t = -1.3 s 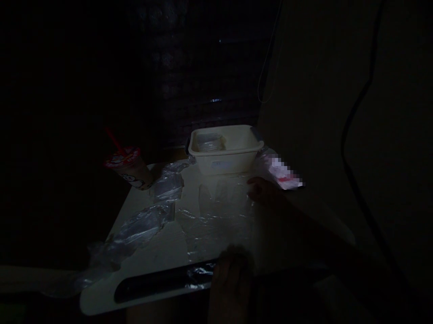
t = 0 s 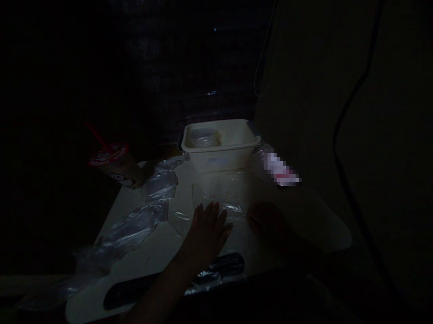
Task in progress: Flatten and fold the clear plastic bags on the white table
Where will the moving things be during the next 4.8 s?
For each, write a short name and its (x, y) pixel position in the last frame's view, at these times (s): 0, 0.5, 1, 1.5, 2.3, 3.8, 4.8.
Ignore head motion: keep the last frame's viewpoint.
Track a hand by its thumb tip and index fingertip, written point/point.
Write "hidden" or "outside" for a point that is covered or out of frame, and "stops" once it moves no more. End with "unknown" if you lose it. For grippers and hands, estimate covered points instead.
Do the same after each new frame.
clear plastic glove-shaped bag: (222, 227) (222, 227) (220, 226) (208, 236) (217, 231) (220, 228) (218, 232)
left hand: (230, 232)/(227, 213) (232, 232)/(225, 207) (214, 230)/(212, 203) (183, 256)/(189, 236) (194, 250)/(185, 233) (193, 269)/(202, 240) (201, 317)/(203, 268)
right hand: (249, 217)/(247, 217) (242, 229)/(233, 209) (246, 222)/(238, 201) (183, 208)/(183, 205) (200, 208)/(194, 211) (223, 205)/(214, 209) (205, 232)/(199, 208)

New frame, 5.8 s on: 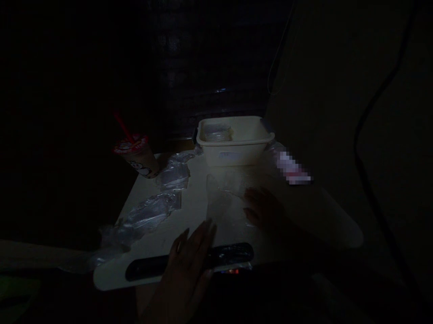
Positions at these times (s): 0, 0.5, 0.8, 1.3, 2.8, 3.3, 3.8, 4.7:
left hand: (208, 266)/(215, 233) (226, 231)/(228, 208) (233, 218)/(234, 199) unknown
right hand: (246, 208)/(243, 200) (243, 203)/(239, 206) (242, 207)/(236, 204) (256, 212)/(249, 196) (257, 264)/(248, 253) (267, 271)/(255, 266) (269, 240)/(255, 232) (265, 218)/(259, 220)

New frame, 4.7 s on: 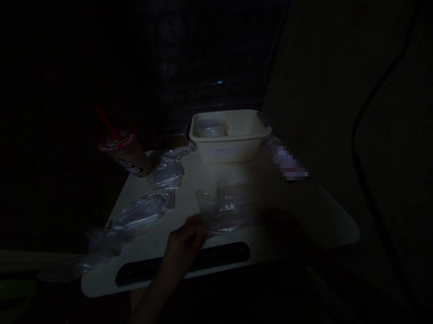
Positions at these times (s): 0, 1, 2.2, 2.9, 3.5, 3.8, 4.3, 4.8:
clear plastic glove-shaped bag: (228, 214) (227, 216) (222, 210) stops
left hand: (205, 232)/(207, 236) (208, 229)/(206, 209) (221, 228)/(213, 204) (217, 227)/(214, 203) unknown
right hand: (261, 217)/(255, 218) (255, 213)/(253, 220) (247, 203)/(242, 198) (216, 222)/(210, 201) (229, 216)/(228, 195) (233, 213)/(233, 193) unknown

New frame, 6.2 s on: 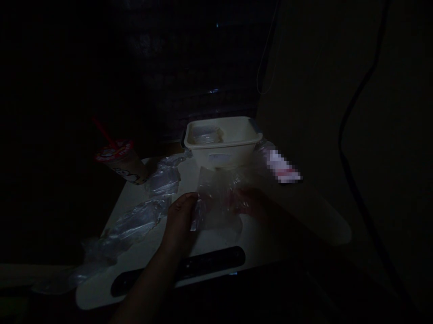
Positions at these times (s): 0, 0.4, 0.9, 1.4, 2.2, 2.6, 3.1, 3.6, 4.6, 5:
clear plastic glove-shaped bag: (219, 198) (216, 212) (218, 212) (217, 211) (223, 213) (217, 213) (215, 215) (220, 214) stops
left hand: (200, 194)/(204, 196) (208, 203)/(208, 203) (208, 209)/(209, 208) (204, 208)/(206, 208) (208, 212)/(213, 194) (213, 223)/(215, 201) (211, 228)/(213, 204) (215, 223)/(212, 203) (214, 221)/(213, 200) unknown
right hand: (237, 190)/(229, 196) (230, 201)/(231, 206) (234, 199)/(233, 202) (238, 199)/(235, 199) (250, 193)/(243, 194) (208, 222)/(207, 199) (209, 229)/(210, 202) (223, 221)/(227, 198) (227, 196)/(222, 191) (226, 205)/(225, 201)

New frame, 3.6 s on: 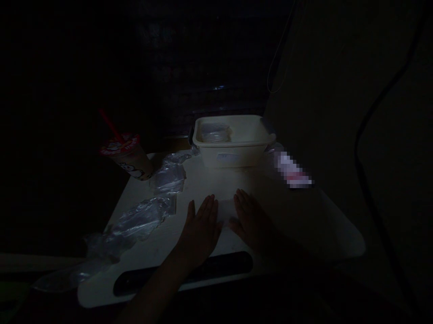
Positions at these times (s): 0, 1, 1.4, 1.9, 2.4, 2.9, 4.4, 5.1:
clear plastic glove-shaped bag: (227, 215) (230, 214) (229, 214) (228, 213) (227, 215) (214, 199) (221, 197) (222, 201)
right hand: (229, 223)/(233, 199) (234, 197)/(229, 192) (232, 206)/(231, 202) (231, 204)/(230, 203) (233, 201)/(229, 199) (228, 177)/(225, 180) (224, 195)/(228, 200) (233, 187)/(228, 187)

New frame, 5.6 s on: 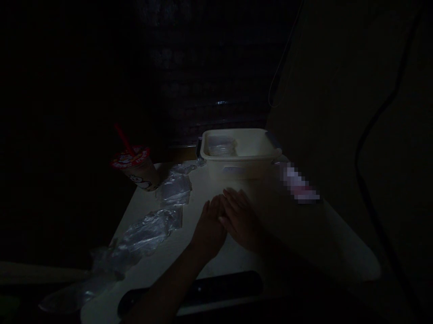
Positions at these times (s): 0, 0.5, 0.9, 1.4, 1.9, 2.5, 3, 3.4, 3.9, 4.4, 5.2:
left hand: (226, 221)/(228, 201) (227, 225)/(227, 205) (224, 224)/(228, 206) (229, 222)/(226, 204) (215, 208)/(218, 194) (208, 203)/(207, 191) (225, 218)/(226, 198) (224, 217)/(225, 200) unknown
right hand: (221, 218)/(218, 199) (223, 224)/(222, 202) (222, 224)/(222, 203) (231, 205)/(225, 200) (233, 211)/(231, 208) (236, 215)/(233, 208) (221, 216)/(220, 197) (221, 216)/(220, 198) (221, 216)/(219, 199) (221, 216)/(220, 198) (224, 215)/(221, 199)

